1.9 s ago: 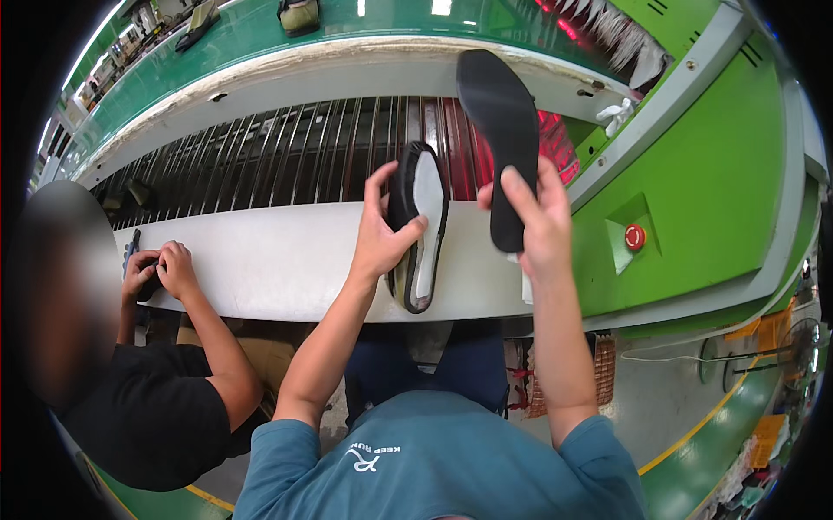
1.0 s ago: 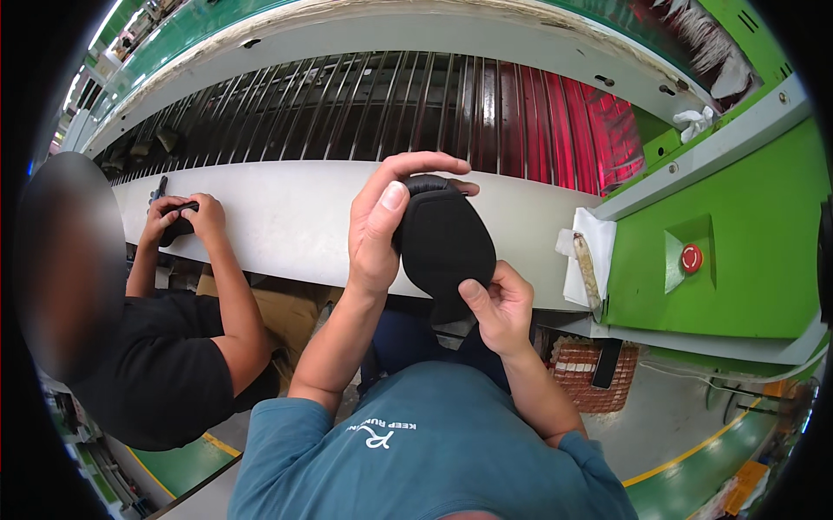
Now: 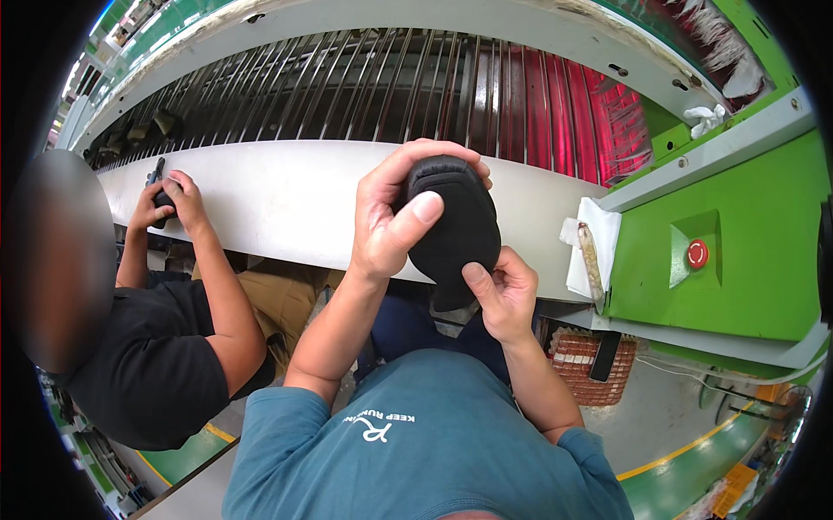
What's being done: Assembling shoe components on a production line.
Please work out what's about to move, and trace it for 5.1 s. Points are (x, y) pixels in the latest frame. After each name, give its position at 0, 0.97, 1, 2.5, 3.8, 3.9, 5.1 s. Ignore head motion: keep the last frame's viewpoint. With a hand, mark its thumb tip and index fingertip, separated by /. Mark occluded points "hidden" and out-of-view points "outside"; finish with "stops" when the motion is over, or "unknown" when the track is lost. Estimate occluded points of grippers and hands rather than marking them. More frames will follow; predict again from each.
olive and black shoe upper: (440, 166) (433, 183) (433, 184) (449, 246) (408, 200) (420, 192) (414, 183)
black shoe sole: (454, 237) (456, 246) (456, 249) (481, 205) (396, 231) (417, 224) (460, 223)
left hand: (432, 192)/(471, 156) (455, 205)/(470, 168) (457, 208)/(471, 170) (462, 187)/(469, 151) (302, 211)/(325, 196) (328, 233)/(336, 220) (390, 176)/(400, 128)
right hand: (465, 269)/(464, 262) (466, 276)/(467, 269) (466, 276)/(467, 270) (462, 216)/(499, 194) (460, 258)/(465, 228) (473, 245)/(478, 205) (439, 251)/(490, 189)

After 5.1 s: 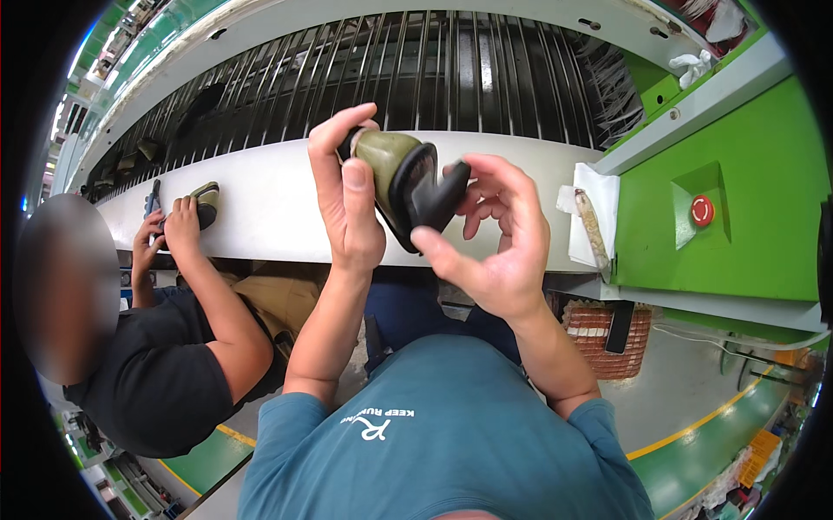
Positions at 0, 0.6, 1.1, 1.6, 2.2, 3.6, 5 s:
olive and black shoe upper: (384, 166) (374, 166) (377, 168) (380, 179) (399, 215) (402, 258) (418, 221)
black shoe sole: (436, 201) (423, 191) (421, 190) (430, 201) (443, 230) (437, 292) (433, 250)
left hand: (355, 163)/(365, 114) (349, 163)/(353, 118) (367, 175)/(352, 121) (408, 215)/(353, 133) (453, 272)/(380, 163) (457, 307)/(394, 208) (405, 257)/(396, 250)
right hand: (418, 233)/(463, 162) (402, 217)/(437, 150) (403, 218)/(438, 150) (409, 237)/(440, 163) (422, 265)/(445, 182) (435, 306)/(445, 255) (466, 243)/(473, 218)

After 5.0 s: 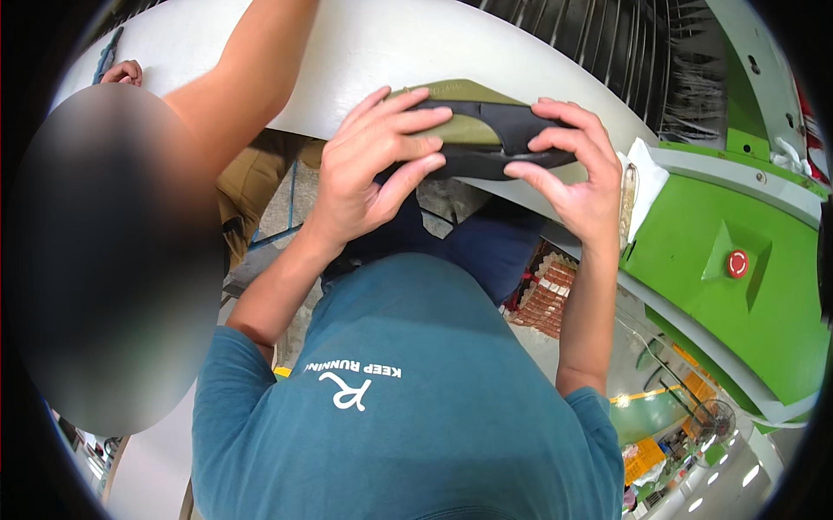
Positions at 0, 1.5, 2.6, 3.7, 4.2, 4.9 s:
olive and black shoe upper: (469, 120) (525, 87) (507, 88) (488, 88) (495, 88) (442, 69)
black shoe sole: (475, 164) (516, 127) (512, 133) (507, 130) (510, 130) (505, 136)
left hand: (436, 160)/(431, 147) (493, 135)/(516, 86) (497, 149)/(509, 112) (474, 112)/(469, 68) (463, 102)/(467, 65) (543, 144)/(556, 99)
right hand: (513, 168)/(538, 145) (524, 112)/(542, 89) (527, 117)/(538, 90) (552, 111)/(560, 87) (567, 114)/(573, 94) (637, 111)/(610, 84)

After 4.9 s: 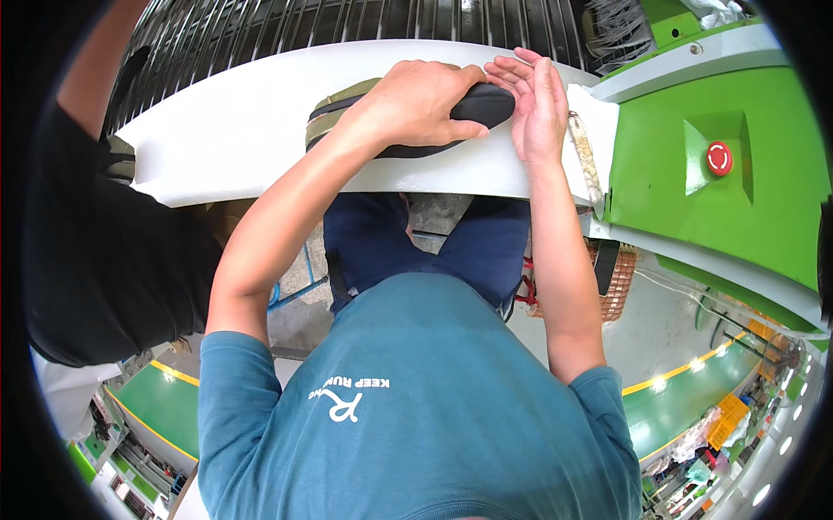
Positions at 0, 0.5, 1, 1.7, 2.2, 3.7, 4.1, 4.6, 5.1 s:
olive and black shoe upper: (358, 107) (406, 95) (410, 101) (390, 84) (385, 83) (390, 84) (396, 88) (403, 95) (397, 85)
black shoe sole: (436, 140) (399, 123) (411, 130) (389, 104) (388, 103) (394, 117) (397, 122) (402, 125) (389, 116)
left hand: (472, 132)/(471, 87) (350, 105)/(325, 74) (390, 136)/(380, 92) (382, 109)/(355, 79) (389, 109)/(355, 84) (381, 97)/(361, 87) (397, 106)/(361, 90) (399, 112)/(361, 94) (367, 64)/(350, 95)
right hand: (546, 60)/(515, 49) (560, 66)/(515, 53) (429, 136)/(443, 81) (408, 115)/(427, 63) (402, 108)/(421, 64) (400, 98)/(408, 87) (408, 113)/(415, 93) (412, 121)/(422, 106) (406, 108)/(423, 92)

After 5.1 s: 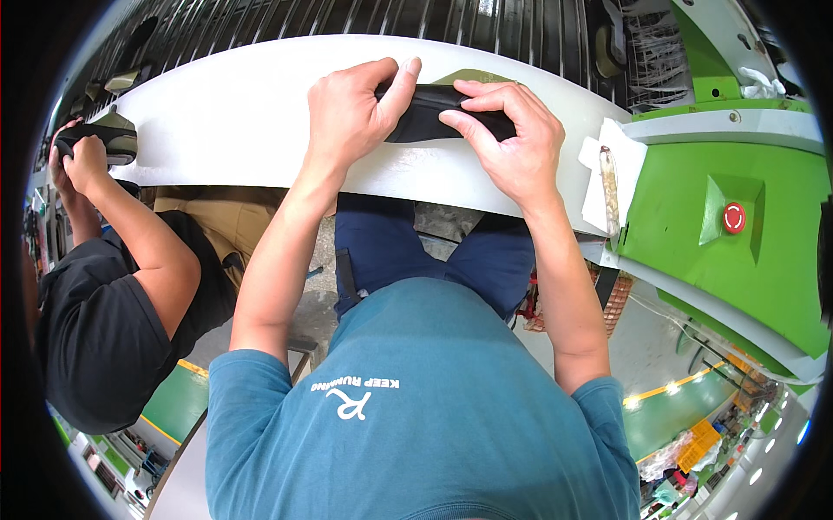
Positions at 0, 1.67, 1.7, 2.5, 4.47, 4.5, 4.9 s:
olive and black shoe upper: (445, 94) (467, 69) (467, 71) hidden hidden hidden hidden
black shoe sole: (432, 125) (451, 99) (451, 100) hidden hidden hidden hidden
olive and black shoe upper: (608, 52) (608, 52) (608, 52) (608, 52) (620, 22) (625, 24) (613, 52)
left hand: (419, 66)/(391, 94) (381, 27)/(399, 64) (373, 24)/(398, 63) (328, 27)/(389, 57) (580, 47)/(590, 26) (579, 44)/(585, 23) (442, 2)/outside
right hand: (450, 118)/(472, 106) (508, 107)/(540, 74) (510, 104)/(541, 74) unknown

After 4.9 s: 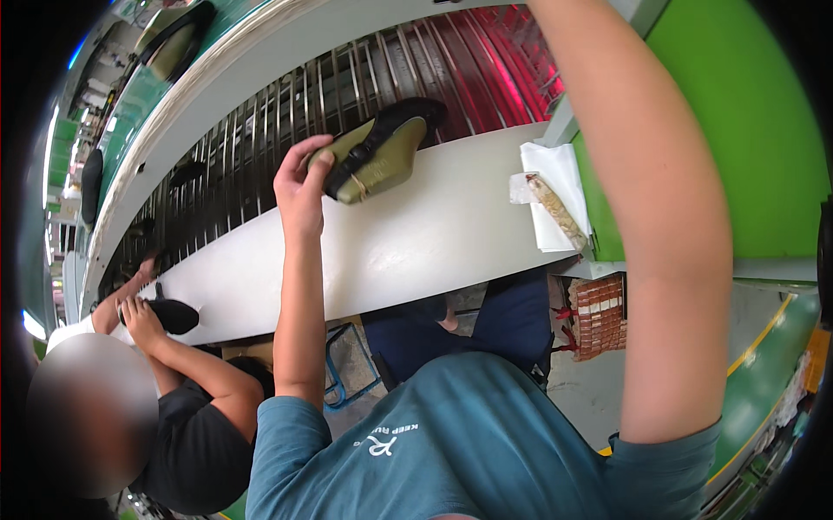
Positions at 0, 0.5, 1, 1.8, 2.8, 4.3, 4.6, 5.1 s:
olive and black shoe upper: (377, 153) (373, 218) (366, 210) (254, 265) (254, 251) (308, 330) (334, 283) (332, 286)
black shoe sole: hidden outside (452, 1) (373, 263) (367, 251) (356, 245) (366, 198) (375, 195)
left hand: (326, 153)/(324, 138) (417, 238)/(406, 208) (380, 160)/(340, 122) (263, 218)/(314, 172) (219, 243)/(333, 183) (266, 191)/(330, 164) (269, 171)/(338, 135) (284, 176)/(347, 144)
right hand: outside outside (470, 48)/(468, 44) (381, 293)/(386, 264) (380, 273)/(389, 259) (369, 251)/(384, 234) (349, 204)/(374, 176) (362, 203)/(384, 172)

